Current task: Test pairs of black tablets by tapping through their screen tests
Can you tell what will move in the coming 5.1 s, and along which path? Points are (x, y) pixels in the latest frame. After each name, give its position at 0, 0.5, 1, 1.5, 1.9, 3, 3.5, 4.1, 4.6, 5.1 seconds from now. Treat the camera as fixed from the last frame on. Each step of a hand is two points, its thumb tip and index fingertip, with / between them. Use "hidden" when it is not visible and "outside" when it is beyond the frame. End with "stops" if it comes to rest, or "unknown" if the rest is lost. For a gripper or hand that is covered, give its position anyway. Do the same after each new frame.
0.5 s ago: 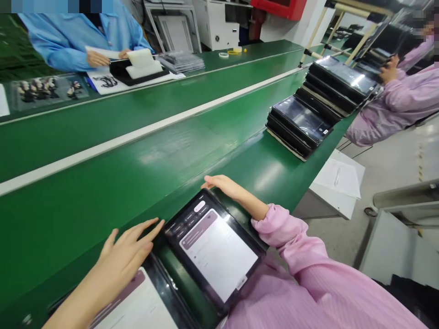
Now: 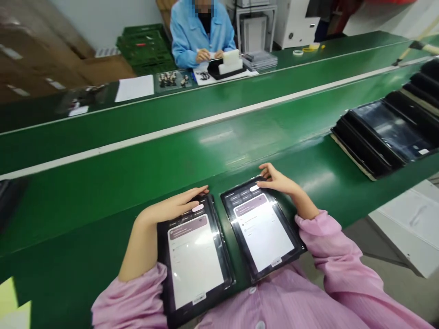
left hand: (201, 202)/(208, 189) (188, 188)/(196, 183) (201, 237)/(208, 193) (210, 226)/(213, 199) (211, 221)/(217, 215) (212, 221)/(215, 212) (174, 223)/(180, 204) (165, 246)/(170, 207) (164, 243)/(169, 216) (161, 248)/(168, 218)
right hand: (255, 187)/(256, 170) (264, 176)/(265, 167) (270, 209)/(274, 184) (275, 202)/(275, 190) (275, 202)/(273, 195) (275, 202)/(270, 189) (276, 202)/(272, 191) stops

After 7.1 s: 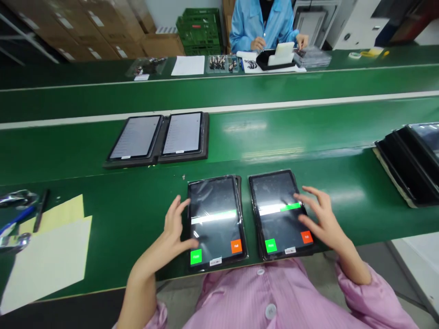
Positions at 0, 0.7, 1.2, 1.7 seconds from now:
left hand: (201, 234)/(192, 200) (240, 192)/(238, 185) (258, 221)/(256, 194) (277, 226)/(259, 201)
right hand: (295, 215)/(290, 199) (295, 185)/(293, 179) (294, 184)/(294, 180) unknown

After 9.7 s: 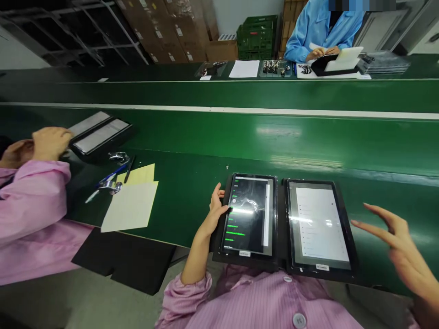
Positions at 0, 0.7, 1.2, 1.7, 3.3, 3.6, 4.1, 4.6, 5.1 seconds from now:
right hand: (382, 251)/(346, 225) (312, 247)/(302, 230) (329, 234)/(321, 211) (318, 236)/(311, 213) (343, 184)/(327, 188) (346, 184)/(327, 185) (335, 185)/(319, 188) (351, 181)/(329, 182) (331, 182)/(324, 186)

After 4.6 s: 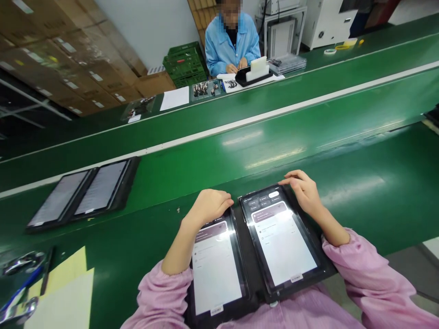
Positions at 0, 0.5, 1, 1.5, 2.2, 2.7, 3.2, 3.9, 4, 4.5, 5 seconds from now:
right hand: (291, 179)/(278, 185) (282, 182)/(279, 187) (304, 168)/(281, 182) (281, 186)/(273, 190) (281, 190)/(278, 167) (287, 229)/(271, 181) (286, 236)/(275, 221) (296, 195)/(287, 189) (292, 195)/(285, 191) (288, 199)/(290, 199) (288, 198)/(287, 193)

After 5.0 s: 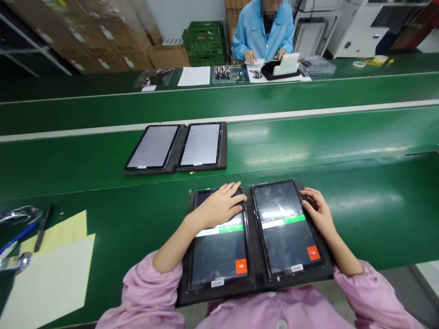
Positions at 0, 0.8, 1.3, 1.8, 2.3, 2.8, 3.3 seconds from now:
left hand: (243, 208)/(245, 203) (246, 208)/(245, 203) (207, 199)/(211, 188) (201, 206)/(206, 193) (203, 196)/(208, 191) (192, 219)/(192, 199) (192, 267)/(175, 236)
right hand: (302, 200)/(300, 194) (302, 200)/(299, 192) (309, 196)/(309, 186) (314, 200)/(306, 186) (317, 204)/(309, 189) (332, 208)/(319, 195) (291, 285)/(280, 266)

